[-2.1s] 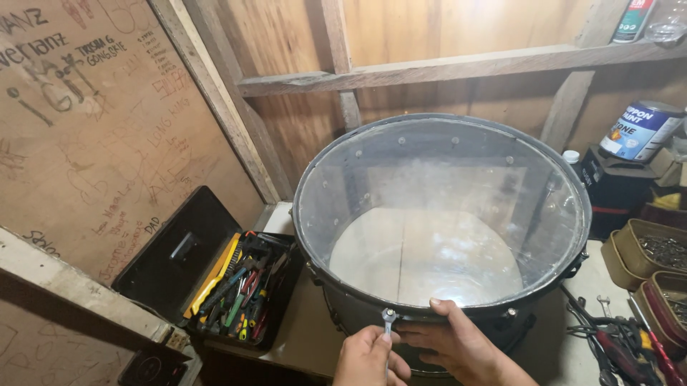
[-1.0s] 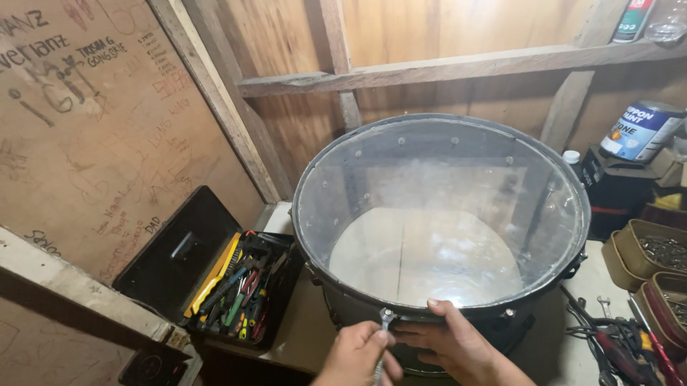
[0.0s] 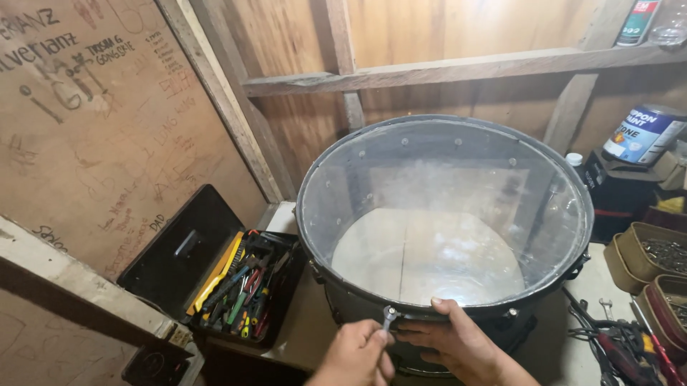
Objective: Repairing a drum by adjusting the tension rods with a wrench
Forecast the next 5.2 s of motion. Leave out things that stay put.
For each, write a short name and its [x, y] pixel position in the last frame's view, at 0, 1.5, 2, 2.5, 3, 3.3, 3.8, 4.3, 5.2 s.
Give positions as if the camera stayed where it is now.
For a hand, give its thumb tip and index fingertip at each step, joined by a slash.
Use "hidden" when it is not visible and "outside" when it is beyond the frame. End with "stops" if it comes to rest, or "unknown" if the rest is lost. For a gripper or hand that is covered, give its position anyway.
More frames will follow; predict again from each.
black drum with clear head: [443, 232] [426, 234] [423, 235] [437, 236] [451, 234] stops
small silver wrench: [384, 335] hidden hidden hidden hidden [393, 363] [431, 366] [394, 321] [415, 359]
right hand: [437, 299]/[396, 323] [590, 273]/[561, 293] [547, 276]/[556, 313] [471, 326]/[461, 345] [435, 315]/[418, 336] [458, 304]/[428, 332] [460, 303]/[415, 334] [456, 303]/[413, 328] [456, 306]/[414, 326]

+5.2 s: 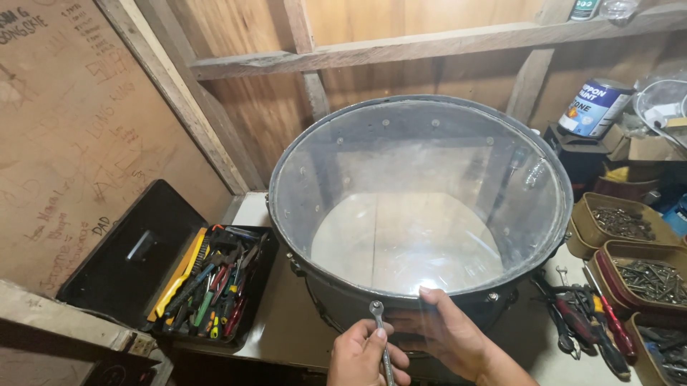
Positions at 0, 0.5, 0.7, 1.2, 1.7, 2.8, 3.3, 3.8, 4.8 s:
small silver wrench: [384, 346] [361, 310] [365, 327] [361, 315] [370, 340] [373, 337] [359, 320] [358, 309] [357, 306]
left hand: [382, 327]/[394, 333] [359, 310]/[365, 314] [366, 326]/[377, 337] [361, 321]/[374, 322] [372, 322]/[383, 330] [376, 320]/[387, 327] [362, 319]/[374, 329] [362, 313]/[361, 330] [358, 306]/[358, 321]

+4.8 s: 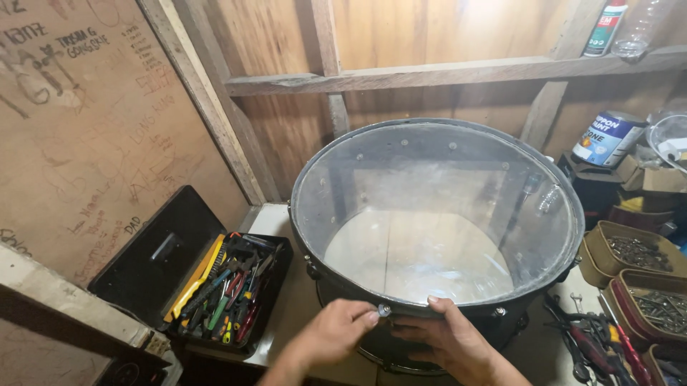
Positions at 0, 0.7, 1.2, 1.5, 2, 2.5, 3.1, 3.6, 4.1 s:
small silver wrench: [375, 314] [392, 346] [396, 347] [372, 314] [388, 346] [372, 311] [381, 329] [370, 307] [305, 349]
left hand: [376, 314]/[375, 329] [394, 328]/[399, 334] [392, 329]/[400, 331] [373, 319]/[377, 330] [389, 327]/[397, 337] [375, 311]/[351, 327] [385, 321]/[397, 330] [378, 310]/[353, 323] [315, 343]/[314, 339]
right hand: [434, 298]/[391, 319] [431, 298]/[390, 319] [432, 298]/[391, 317] [434, 296]/[393, 322] [429, 297]/[385, 318] [431, 295]/[391, 317] [430, 300]/[385, 319] [435, 292]/[392, 314] [620, 276]/[586, 302]

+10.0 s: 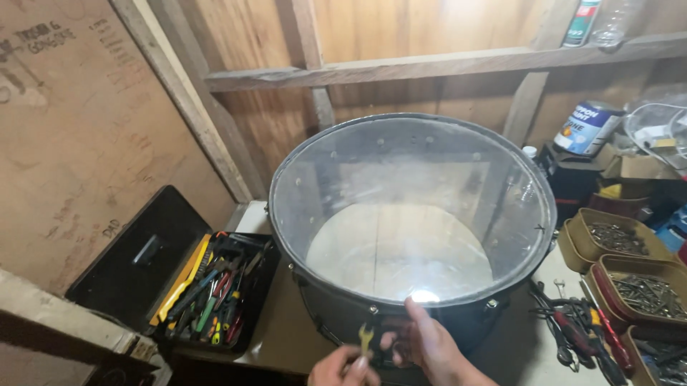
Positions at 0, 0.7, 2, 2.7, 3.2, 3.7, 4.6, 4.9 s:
small silver wrench: [364, 348] [381, 353] [367, 204] [364, 196] [368, 212] [370, 205] stops
left hand: [366, 354]/[372, 363] [381, 334]/[390, 337] [366, 213]/[359, 214] [361, 213]/[355, 215] [361, 222]/[354, 226] [363, 215]/[356, 217] stops
right hand: [410, 299]/[381, 327] [408, 297]/[381, 325] [446, 228]/[458, 215] [442, 232]/[453, 224] [442, 231]/[454, 222] [444, 229]/[454, 224] [437, 238]/[446, 211] [438, 235]/[454, 202]

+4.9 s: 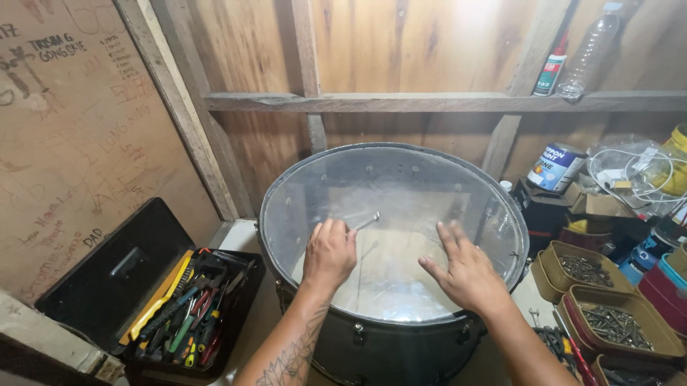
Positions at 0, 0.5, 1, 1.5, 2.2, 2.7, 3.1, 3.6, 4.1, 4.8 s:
small silver wrench: [361, 226] [350, 226] [350, 219] [360, 229] [362, 225] [322, 219] [332, 345] [352, 361] [360, 366] [347, 365]
left hand: [354, 233]/[346, 236] [352, 237]/[346, 237] [341, 231]/[344, 226] [346, 241]/[349, 236] [348, 238]/[351, 229] [316, 234]/[303, 212] [321, 350]/[329, 346] [349, 369]/[352, 365] [362, 369]/[366, 357] [351, 355]/[356, 361]
right hand: [422, 259]/[437, 228] [421, 259]/[435, 245] [419, 261]/[433, 247] [420, 258]/[436, 240] [422, 261]/[435, 235] [432, 255]/[436, 248] [423, 328]/[445, 354] [398, 317]/[359, 348] [388, 313]/[376, 355] [387, 314]/[370, 348]

